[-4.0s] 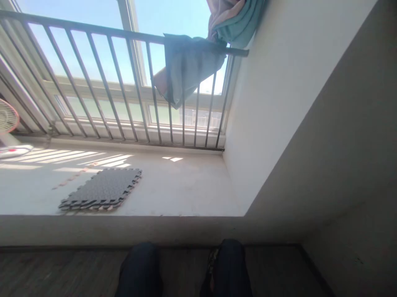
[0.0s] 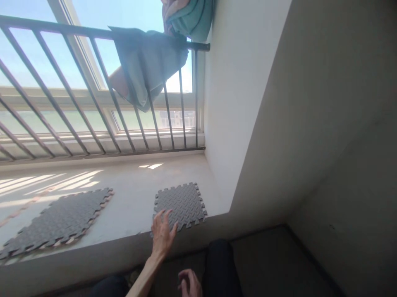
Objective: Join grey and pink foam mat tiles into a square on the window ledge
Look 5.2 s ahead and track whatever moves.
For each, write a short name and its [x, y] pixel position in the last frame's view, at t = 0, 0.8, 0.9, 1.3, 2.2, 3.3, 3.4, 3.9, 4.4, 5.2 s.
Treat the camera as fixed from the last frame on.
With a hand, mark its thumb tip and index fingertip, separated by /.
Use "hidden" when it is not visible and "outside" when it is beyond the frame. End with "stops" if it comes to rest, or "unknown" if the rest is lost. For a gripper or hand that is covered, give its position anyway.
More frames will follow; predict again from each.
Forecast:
grey foam mat tile: [179, 206] [192, 201] [196, 199] [200, 199] stops
grey foam mat tile: [62, 218] [62, 218] [62, 218] [62, 218] [62, 218] [78, 215] [95, 215] [146, 220] [153, 210] [154, 207]
left hand: [175, 222]/[172, 212] [175, 225]/[171, 213] [178, 223]/[175, 211] [183, 222]/[183, 209] [94, 234]/[90, 228] [103, 217]/[102, 216] [120, 218]/[121, 216] [135, 243]/[128, 235] [127, 232]/[122, 232] [127, 225]/[124, 220]
right hand: [189, 260]/[188, 249] [218, 217]/[217, 211] [219, 216]/[220, 210] [219, 219]/[222, 212] [211, 224]/[214, 215] [191, 227]/[189, 219] [180, 227]/[178, 221] [167, 225]/[171, 221] [176, 209]/[179, 204] [179, 211]/[183, 203]

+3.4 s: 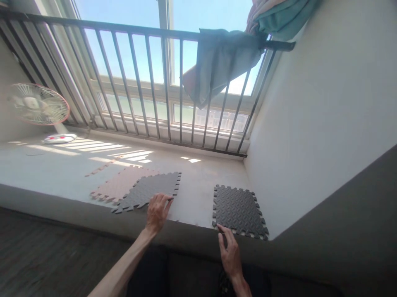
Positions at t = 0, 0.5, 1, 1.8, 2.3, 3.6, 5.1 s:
grey foam mat tile: [152, 191] [186, 211] [191, 202] stops
left hand: [172, 202]/[172, 200] [179, 230]/[173, 219] [170, 215]/[164, 212] [172, 209]/[168, 203] [171, 208]/[171, 203] [205, 233]/[213, 217] [206, 236]/[213, 218]
right hand: [221, 234]/[218, 226] [207, 225]/[207, 221] [216, 212]/[217, 207] [217, 215]/[220, 207] [215, 215]/[219, 207] [222, 227]/[216, 217] [215, 216]/[212, 209]

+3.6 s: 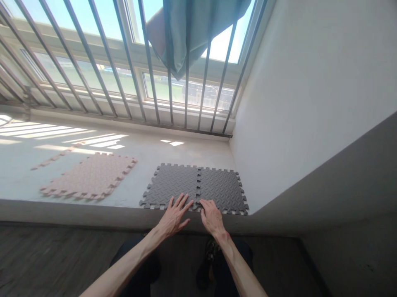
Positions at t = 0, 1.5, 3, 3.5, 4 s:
left hand: [186, 217]/[194, 201] [187, 220]/[194, 202] [187, 221]/[191, 201] [100, 194]/[94, 197] [106, 184]/[99, 187]
right hand: [204, 210]/[198, 200] [197, 200]/[195, 193] [189, 181]/[196, 173] unknown

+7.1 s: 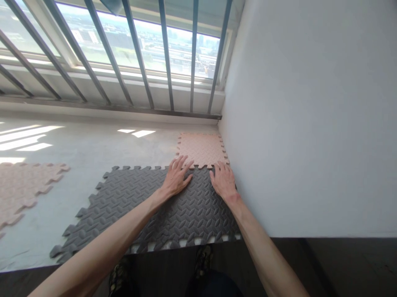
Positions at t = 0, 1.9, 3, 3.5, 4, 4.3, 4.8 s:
pink foam mat tile: [19, 186] [26, 193] [105, 202] [142, 160] [155, 149] [153, 150] [149, 150]
left hand: [191, 174]/[193, 162] outside outside [89, 192]/[85, 181] [121, 162]/[119, 156] [124, 167]/[115, 158] [130, 173]/[132, 162]

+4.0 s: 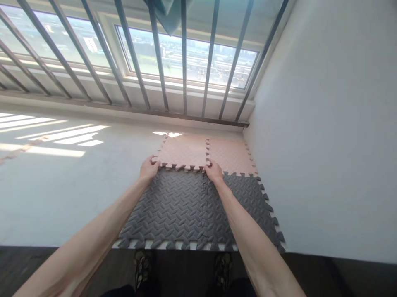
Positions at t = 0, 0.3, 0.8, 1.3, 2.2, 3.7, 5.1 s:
left hand: [160, 162]/[157, 156] [163, 166]/[155, 158] [168, 173]/[169, 162] [185, 182]/[185, 167] [179, 181]/[176, 165] [167, 168]/[161, 160] [168, 169]/[160, 159]

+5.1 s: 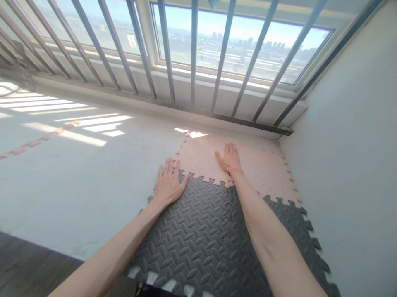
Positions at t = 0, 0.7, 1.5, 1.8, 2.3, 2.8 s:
left hand: [187, 175]/[179, 161] [189, 182]/[176, 166] [186, 231]/[176, 207] [187, 247]/[179, 220] stops
right hand: [218, 151]/[229, 143] [221, 199]/[231, 182] [218, 238]/[231, 214] [220, 228]/[231, 205] [223, 196]/[229, 183] [224, 192]/[228, 182]

